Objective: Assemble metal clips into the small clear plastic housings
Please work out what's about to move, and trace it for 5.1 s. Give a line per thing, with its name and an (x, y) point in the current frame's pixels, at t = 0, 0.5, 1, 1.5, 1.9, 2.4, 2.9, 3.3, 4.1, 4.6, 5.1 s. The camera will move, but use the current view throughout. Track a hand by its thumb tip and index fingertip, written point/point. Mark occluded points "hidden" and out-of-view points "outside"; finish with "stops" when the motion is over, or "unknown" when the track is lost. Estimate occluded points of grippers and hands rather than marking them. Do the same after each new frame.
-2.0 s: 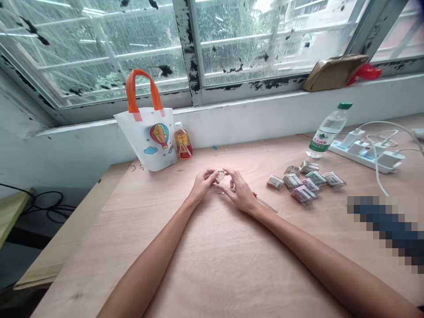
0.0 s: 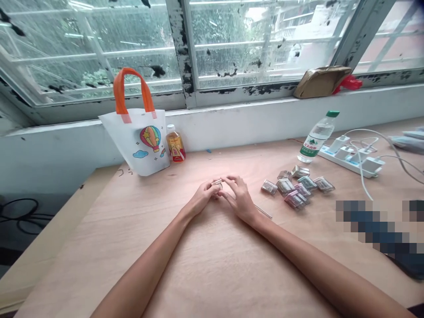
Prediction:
small clear plastic housing: hidden hidden hidden hidden hidden (219, 202) (222, 199) (220, 205) (215, 216) (215, 216) hidden
small cream-colored wrapper: (217, 183) (220, 184) (224, 186) (221, 184) (228, 187) (215, 198) (218, 194) (198, 186) (193, 194) stops
small metal clip: (216, 197) (216, 197) (216, 197) (216, 197) (216, 197) (216, 197) (216, 197) (216, 197) (220, 196) (221, 196) (225, 199)
left hand: (222, 185)/(224, 186) (226, 188)/(228, 185) (228, 190)/(231, 182) (226, 189)/(229, 173) (230, 192)/(235, 181) (220, 203)/(224, 194) (222, 201)/(225, 195) (198, 188)/(199, 183) (209, 213)/(212, 208) (204, 207)/(212, 206) (221, 201)/(226, 199)
right hand: (222, 189)/(220, 178) (225, 186)/(222, 187) (226, 187)/(225, 188) (224, 187)/(223, 186) (233, 189)/(228, 188) (224, 203)/(219, 200) (229, 194)/(220, 193) (224, 204)/(217, 200) (216, 200)/(213, 197) (222, 196)/(221, 196) (226, 200)/(226, 202)

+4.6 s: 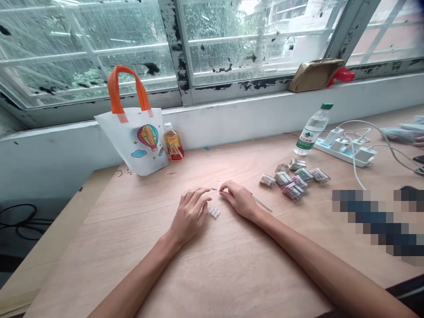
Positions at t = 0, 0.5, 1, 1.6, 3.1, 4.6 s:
small clear plastic housing: (215, 212) hidden hidden (218, 216) (219, 212) (222, 207)
small metal clip: (221, 193) (224, 196) (224, 201) (225, 201) (223, 205) (223, 206)
left hand: (205, 205)/(212, 204) (221, 199)/(225, 196) (221, 201)/(223, 200) (219, 204)/(223, 205) (223, 218)/(219, 210) (226, 213)/(224, 204)
right hand: (221, 194)/(220, 194) (226, 197)/(225, 199) (226, 202)/(225, 202) (228, 201)/(226, 204) (226, 204)/(222, 204) (226, 209)/(222, 205)

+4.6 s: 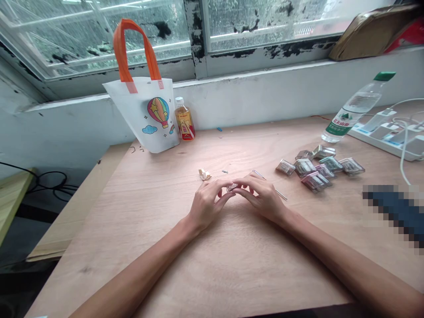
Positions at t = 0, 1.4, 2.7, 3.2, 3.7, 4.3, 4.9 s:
small clear plastic housing: (232, 188) (229, 189) (231, 192) (228, 192) (237, 198) stops
red and purple screwdriver: (272, 187) (272, 187) hidden (255, 174) (252, 181) (250, 182) (248, 184)
left hand: (235, 194)/(234, 185) (229, 188)/(232, 186) (231, 189)/(230, 190) (228, 194)/(226, 183) (237, 204)/(234, 187) (237, 202)/(236, 200) (236, 202)/(236, 200)
right hand: (236, 190)/(231, 185) (231, 191)/(228, 190) (252, 173)/(250, 172) (255, 171)/(260, 167) (259, 173)/(261, 169) (257, 175)/(259, 169) (250, 179)/(251, 167)

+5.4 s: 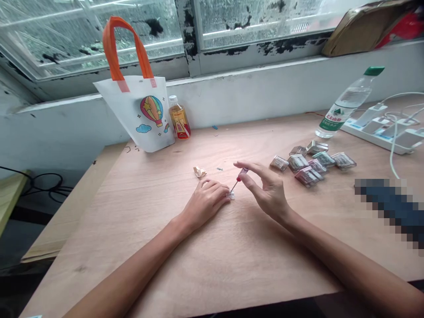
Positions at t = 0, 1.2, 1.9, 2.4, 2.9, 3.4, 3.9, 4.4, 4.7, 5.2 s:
red and purple screwdriver: (238, 180) (241, 177) (262, 181) (273, 183) stops
small metal clip: (219, 169) (219, 169) (219, 169) (222, 171) (238, 169) (238, 171) (236, 172) (237, 176) (238, 176) (235, 180)
left hand: (230, 199)/(231, 196) (230, 199)/(231, 194) (218, 169)/(219, 168) (219, 171)/(220, 173) (233, 170)/(237, 176) (233, 172)/(238, 178) (235, 174)/(236, 180) (234, 176)/(233, 181) (234, 178)/(233, 183) (231, 199)/(232, 184)
right hand: (242, 177)/(238, 162) (250, 170)/(245, 156) (246, 172)/(243, 162) (242, 174)/(237, 166) (236, 176)/(235, 175) (237, 177)/(237, 174) (237, 177)/(234, 176) (237, 177)/(236, 181) (237, 179)/(237, 184) (236, 179)/(240, 188)

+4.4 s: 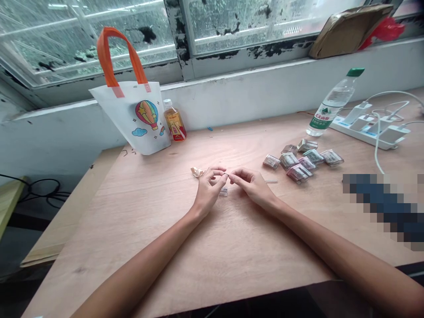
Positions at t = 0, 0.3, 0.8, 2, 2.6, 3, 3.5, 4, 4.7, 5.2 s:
small clear plastic housing: (223, 192) (223, 192) (222, 191) (220, 186) (220, 184) (221, 183) stops
small metal clip: (228, 175) (228, 175) (227, 179) (222, 185) (221, 183) (221, 183) (219, 182) (219, 184) (222, 186) (239, 207)
left hand: (227, 175)/(227, 180) (227, 178)/(227, 182) (225, 197)/(226, 183) (225, 192)/(221, 182) (224, 190)/(222, 180) (222, 190)/(223, 181) (220, 187)/(221, 178) (223, 188)/(219, 181) (220, 186)/(218, 182) (221, 184)/(218, 188)
right hand: (230, 176)/(229, 181) (229, 178)/(230, 183) (228, 178)/(233, 187) (224, 187)/(229, 189) (224, 187)/(224, 189) (225, 187)/(225, 189) (225, 186)/(227, 186) (225, 187)/(226, 187) (224, 186)/(223, 185) (223, 185)/(222, 184)

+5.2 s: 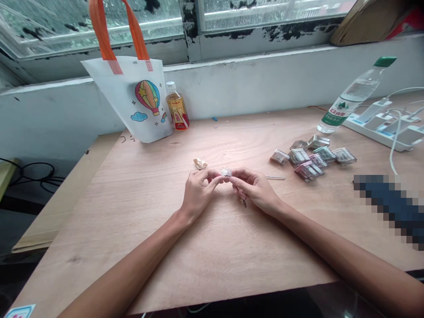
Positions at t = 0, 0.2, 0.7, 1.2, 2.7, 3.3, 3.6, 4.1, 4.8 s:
red and purple screwdriver: (269, 178) (269, 178) (269, 178) (269, 178) (262, 185) (260, 171) stops
small metal clip: (244, 203) (244, 203) (244, 203) (244, 203) (244, 203) (240, 198) (238, 196) (233, 180) (234, 181)
left hand: (226, 177)/(223, 181) (229, 182)/(224, 184) (228, 182)/(224, 183) (227, 181)/(223, 182) (220, 178)/(222, 173) (225, 187)/(221, 174) (225, 186)/(221, 172) (223, 184)/(222, 177) (223, 184)/(222, 179)
right hand: (230, 179)/(227, 178) (231, 178)/(228, 177) (231, 179)/(226, 176) (231, 181)/(226, 180) (246, 203)/(240, 197) (242, 202)/(244, 202) (240, 198)/(242, 200) (236, 182)/(232, 181) (238, 185)/(236, 188)

